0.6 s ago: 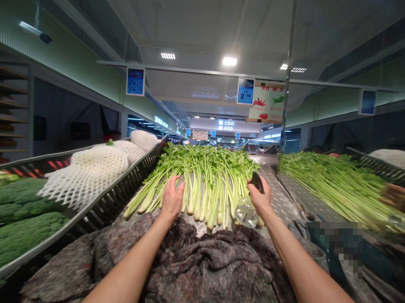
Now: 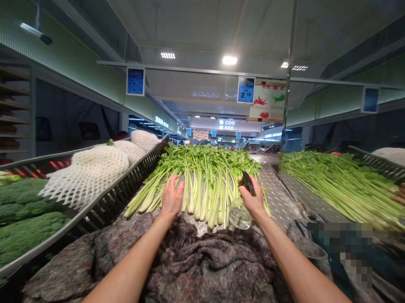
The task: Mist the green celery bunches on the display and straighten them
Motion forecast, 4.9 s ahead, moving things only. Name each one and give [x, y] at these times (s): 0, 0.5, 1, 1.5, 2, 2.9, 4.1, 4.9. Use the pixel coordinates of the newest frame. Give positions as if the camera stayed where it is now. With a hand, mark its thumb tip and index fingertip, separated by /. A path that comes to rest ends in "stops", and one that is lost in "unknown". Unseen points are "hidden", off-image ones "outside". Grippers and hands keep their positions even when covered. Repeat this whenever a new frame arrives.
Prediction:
clear spray bottle with black trigger: [242, 206] [239, 209] [238, 209] [237, 208] [219, 198] [215, 204] [174, 209] [163, 212]
left hand: [182, 182]/[180, 176] [181, 182]/[180, 176] [180, 182]/[179, 176] [178, 180]/[177, 175] [176, 180]/[175, 174] [166, 176]/[165, 171] [134, 169]/[136, 163] [139, 173]/[142, 168]
right hand: [242, 186]/[240, 179] [237, 188]/[236, 182] [236, 188]/[234, 181] [236, 189]/[235, 181] [220, 176]/[220, 171] [216, 183]/[214, 177] [177, 182]/[178, 173] [165, 188]/[166, 177]

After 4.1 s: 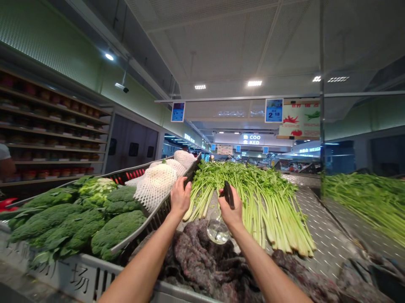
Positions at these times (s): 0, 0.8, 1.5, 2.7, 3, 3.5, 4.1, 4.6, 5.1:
clear spray bottle with black trigger: [221, 220] [211, 221] [214, 221] [246, 221] [244, 222] [248, 219] [250, 219] [264, 218] [268, 221]
left hand: [188, 183]/[188, 179] [190, 187]/[190, 183] [189, 192]/[189, 188] [210, 193]/[208, 187] stops
right hand: [222, 197]/[221, 189] [212, 201]/[211, 192] [216, 202]/[216, 192] [246, 201]/[246, 193] [243, 201]/[242, 195] [249, 199]/[250, 192] [253, 198]/[253, 192] [264, 200]/[264, 192] [270, 202]/[269, 194]

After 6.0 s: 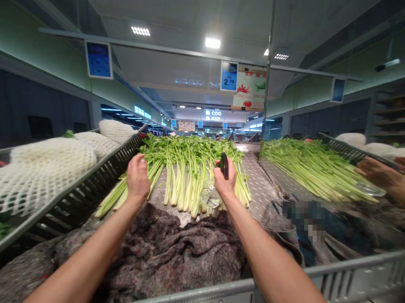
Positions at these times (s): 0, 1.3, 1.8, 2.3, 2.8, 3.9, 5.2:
clear spray bottle with black trigger: [215, 189] [230, 190] [233, 187] [234, 187] [227, 189] [230, 192] [225, 190]
left hand: [142, 162]/[146, 156] [161, 171]/[162, 166] [161, 172]/[163, 166] [161, 172]/[163, 166] [161, 172]/[163, 166] [161, 172]/[162, 165] [180, 171]/[176, 161]
right hand: [216, 168]/[218, 159] [231, 170]/[233, 164] [237, 168]/[240, 161] [237, 168]/[238, 164] [230, 171]/[231, 163] [234, 171]/[234, 166] [228, 171]/[230, 163]

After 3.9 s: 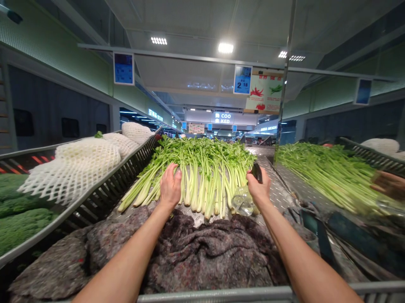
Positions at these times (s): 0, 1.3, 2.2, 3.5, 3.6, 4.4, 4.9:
clear spray bottle with black trigger: [246, 195] [241, 193] [232, 197] [226, 196] [226, 196] [213, 186] [206, 176]
mottled grey-purple felt cloth: [180, 252] [180, 252] [180, 252] [180, 252] [180, 252] [180, 252] [191, 251]
left hand: [179, 172]/[179, 165] [197, 172]/[193, 162] [195, 173]/[191, 164] [195, 174]/[191, 166] [195, 174]/[191, 166] [223, 192]/[217, 177] [216, 183]/[208, 168]
right hand: [249, 174]/[250, 170] [244, 174]/[245, 166] [233, 174]/[233, 167] [228, 176]/[227, 170] [228, 176]/[227, 170] [227, 187]/[232, 167] [264, 224]/[259, 221]

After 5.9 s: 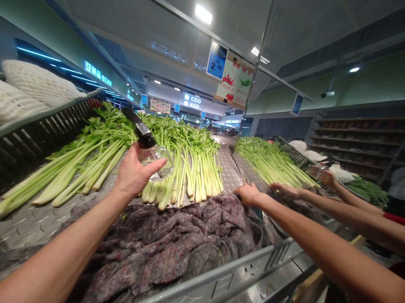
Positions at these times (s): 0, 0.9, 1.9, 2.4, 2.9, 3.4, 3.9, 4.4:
clear spray bottle with black trigger: [152, 154] [142, 150] [144, 150] [145, 147] [144, 150] [142, 148] [142, 147] [142, 152]
mottled grey-purple felt cloth: [158, 246] [161, 246] [175, 239] [160, 245] [154, 247] [156, 243] [148, 245] hidden
left hand: [167, 158]/[153, 145] [158, 152]/[146, 139] [161, 154]/[146, 141] [160, 151]/[147, 136] [159, 153]/[147, 141] [158, 151]/[144, 138] [158, 149]/[143, 135] [157, 153]/[144, 142]
right hand: [244, 199]/[238, 195] [242, 207]/[241, 211] [245, 170]/[242, 169] [237, 189]/[236, 186] [226, 208]/[224, 208] [240, 189]/[238, 192] [223, 219]/[221, 213] unknown

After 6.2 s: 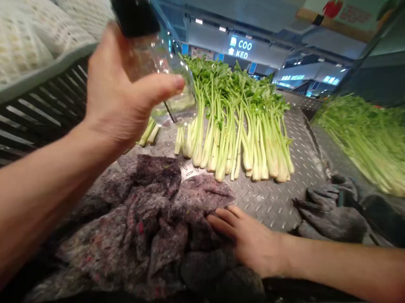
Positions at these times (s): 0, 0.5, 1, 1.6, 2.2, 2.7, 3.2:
clear spray bottle with black trigger: hidden hidden [122, 53] [45, 15] [46, 21] hidden hidden
mottled grey-purple felt cloth: [149, 231] [147, 216] [158, 223] [104, 174] [96, 196] [86, 223] [97, 220]
right hand: [231, 261]/[217, 252] [189, 172]/[184, 168] [278, 281]/[271, 283] [122, 196]/[129, 197] unknown

